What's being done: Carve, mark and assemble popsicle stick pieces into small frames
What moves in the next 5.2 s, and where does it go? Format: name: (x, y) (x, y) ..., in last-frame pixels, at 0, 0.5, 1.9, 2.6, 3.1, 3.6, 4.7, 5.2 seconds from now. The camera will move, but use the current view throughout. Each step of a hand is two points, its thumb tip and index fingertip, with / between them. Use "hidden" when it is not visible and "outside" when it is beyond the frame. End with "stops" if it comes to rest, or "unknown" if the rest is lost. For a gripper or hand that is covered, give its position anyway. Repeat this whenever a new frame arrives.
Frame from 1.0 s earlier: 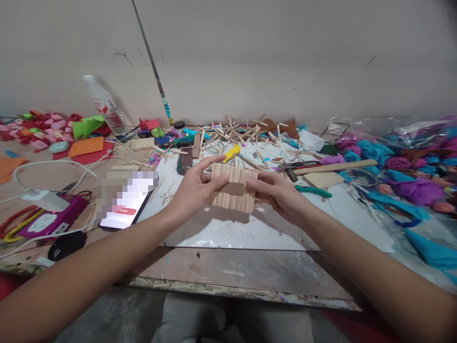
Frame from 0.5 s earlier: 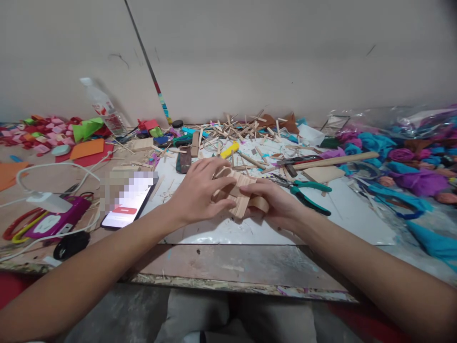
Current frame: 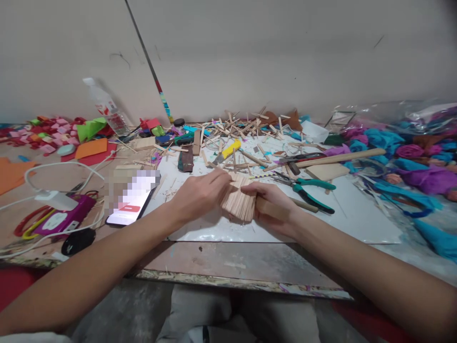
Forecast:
bundle of popsicle sticks: (239, 197) (239, 192) (239, 194) (239, 190) (239, 200) (234, 209) (236, 214) (211, 187)
brown paper band: (263, 205) (214, 167) (218, 183) (231, 186) (235, 172) (241, 178) (280, 116) (289, 136)
left hand: (222, 185)/(228, 186) (209, 160)/(203, 154) (237, 199)/(211, 200) (222, 193)/(224, 185) (257, 219)/(244, 172) (248, 210)/(242, 175) (247, 208)/(249, 190) (216, 167)/(209, 157)
right hand: (240, 188)/(233, 189) (239, 185)/(231, 182) (236, 189)/(235, 187) (232, 191)/(233, 170) (238, 175)/(235, 165) (240, 174)/(237, 169) (278, 121)/(280, 111) (219, 261)/(228, 237)

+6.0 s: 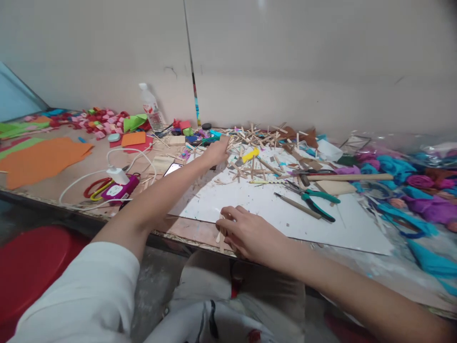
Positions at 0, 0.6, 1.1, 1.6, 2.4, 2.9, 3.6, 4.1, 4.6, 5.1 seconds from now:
few loose popsicle sticks: (223, 234) (217, 234) (233, 216) (217, 146) hidden hidden hidden hidden hidden hidden
yellow and purple pencil: (268, 181) (268, 181) (268, 181) (268, 181) (268, 181) (268, 181) (254, 198) (252, 183) (257, 186) (255, 188)
wooden-handled carving tool: (298, 206) (298, 206) (298, 206) (298, 206) (298, 206) (285, 197) (302, 179) (284, 183) (276, 191) (272, 193)
right hand: (228, 235)/(221, 233) (216, 231)/(214, 236) (238, 222)/(224, 216) (218, 149)/(213, 148) (312, 196)/(308, 198) (284, 196)/(286, 198) (295, 173)/(292, 175) (280, 189)/(279, 183) (273, 198)/(268, 192) (271, 198)/(265, 199)

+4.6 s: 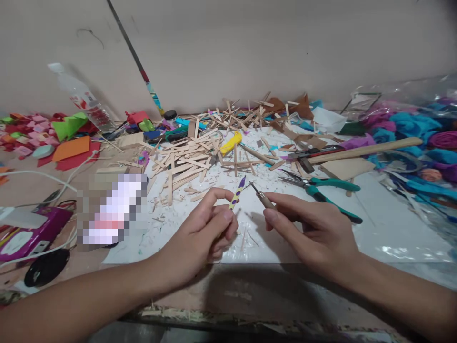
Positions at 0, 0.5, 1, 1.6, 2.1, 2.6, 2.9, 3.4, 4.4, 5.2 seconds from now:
yellow and purple pencil: (231, 207) (230, 210) (229, 213) (227, 223) (224, 230) (221, 230) (222, 216) (220, 222) (214, 230) (216, 202)
wooden-handled carving tool: (268, 203) (262, 205) (260, 206) (290, 172) (264, 183) (270, 184) stops
red utility knife: (314, 152) (314, 152) (314, 152) (314, 152) (314, 152) (314, 152) (317, 156) (312, 154) (318, 145) (260, 204)
left hand: (236, 210)/(237, 206) (238, 211)/(233, 212) (237, 214)/(228, 216) (242, 216)/(234, 216) (236, 216)/(233, 213) (233, 215)/(229, 210) (231, 210)/(226, 213) (230, 211)/(227, 214) (229, 213)/(234, 207) (223, 195)/(221, 209)
right hand: (266, 212)/(257, 201) (263, 214)/(254, 213) (262, 215)/(256, 221) (294, 181)/(285, 184) (273, 182)/(265, 170) (311, 189)/(321, 183) (335, 161)/(322, 154) (327, 160)/(316, 150) (317, 152)/(321, 142) (249, 208)/(240, 199)

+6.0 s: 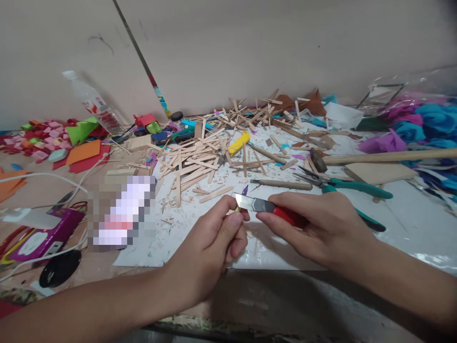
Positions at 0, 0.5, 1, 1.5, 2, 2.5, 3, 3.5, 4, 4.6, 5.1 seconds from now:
yellow and purple pencil: (236, 212) (234, 211) (248, 233) (230, 231) (228, 239) (238, 225) (227, 254) (228, 255) (227, 256) (227, 253) (228, 257)
red utility knife: (276, 210) (276, 208) (309, 162) (285, 202) (277, 213) (289, 192) (278, 210) (276, 212) (278, 209) (280, 212) (278, 213)
left hand: (246, 210)/(241, 231) (245, 208)/(240, 231) (248, 221)/(246, 239) (239, 207)/(249, 220) (242, 211)/(244, 226) (244, 215)/(245, 234) (246, 214)/(242, 223) (245, 219)/(240, 228) (248, 221)/(244, 233) (247, 218)/(249, 231) (251, 223)/(249, 235)
right hand: (261, 218)/(278, 225) (261, 212)/(276, 217) (280, 175)/(298, 190) (266, 206)/(279, 217) (259, 219)/(278, 229) (273, 192)/(289, 206) (263, 215)/(276, 224) (260, 221)/(273, 226) (265, 209)/(284, 219) (263, 219)/(275, 224) (262, 221)/(273, 223)

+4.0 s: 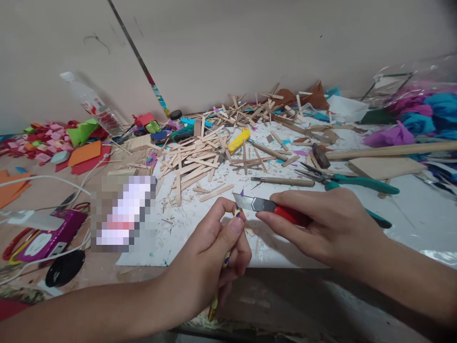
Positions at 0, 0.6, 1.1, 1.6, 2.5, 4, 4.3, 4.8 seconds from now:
yellow and purple pencil: (226, 255) (227, 253) (228, 257) (236, 271) (230, 262) (230, 258) (232, 260) (231, 263)
red utility knife: (276, 209) (278, 211) (277, 212) (290, 189) (278, 219) (277, 217) (277, 215) (294, 164)
left hand: (248, 220)/(244, 232) (246, 217)/(249, 230) (251, 222)/(249, 234) (253, 230)/(250, 247) (248, 222)/(252, 245) (246, 220)/(253, 232) (248, 222)/(250, 236) (246, 223)/(255, 229)
right hand: (265, 207)/(285, 217) (263, 217)/(276, 222) (262, 219)/(273, 222) (274, 190)/(290, 203) (263, 227)/(275, 230) (262, 225)/(277, 230) (262, 224)/(272, 225) (289, 171)/(303, 190)

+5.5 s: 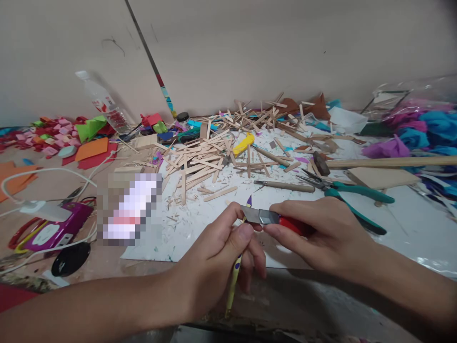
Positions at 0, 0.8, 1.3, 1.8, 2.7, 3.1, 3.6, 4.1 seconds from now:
yellow and purple pencil: (238, 258) (235, 260) (234, 228) (239, 233) (227, 249) (223, 241) (229, 249) (229, 250)
red utility knife: (281, 220) (282, 211) (298, 203) (284, 218) (281, 209) (298, 187) (283, 213) (282, 214)
left hand: (253, 221)/(254, 237) (254, 219)/(251, 233) (244, 207)/(255, 226) (251, 214)/(248, 243) (249, 207)/(253, 230) (245, 205)/(250, 222) (251, 210)/(252, 229) (252, 213)/(251, 230)
right hand: (266, 226)/(277, 229) (268, 221)/(281, 226) (282, 205)/(298, 215) (269, 225)/(281, 229) (267, 216)/(284, 221) (281, 188)/(294, 199) (267, 218)/(276, 221) (268, 221)/(278, 224)

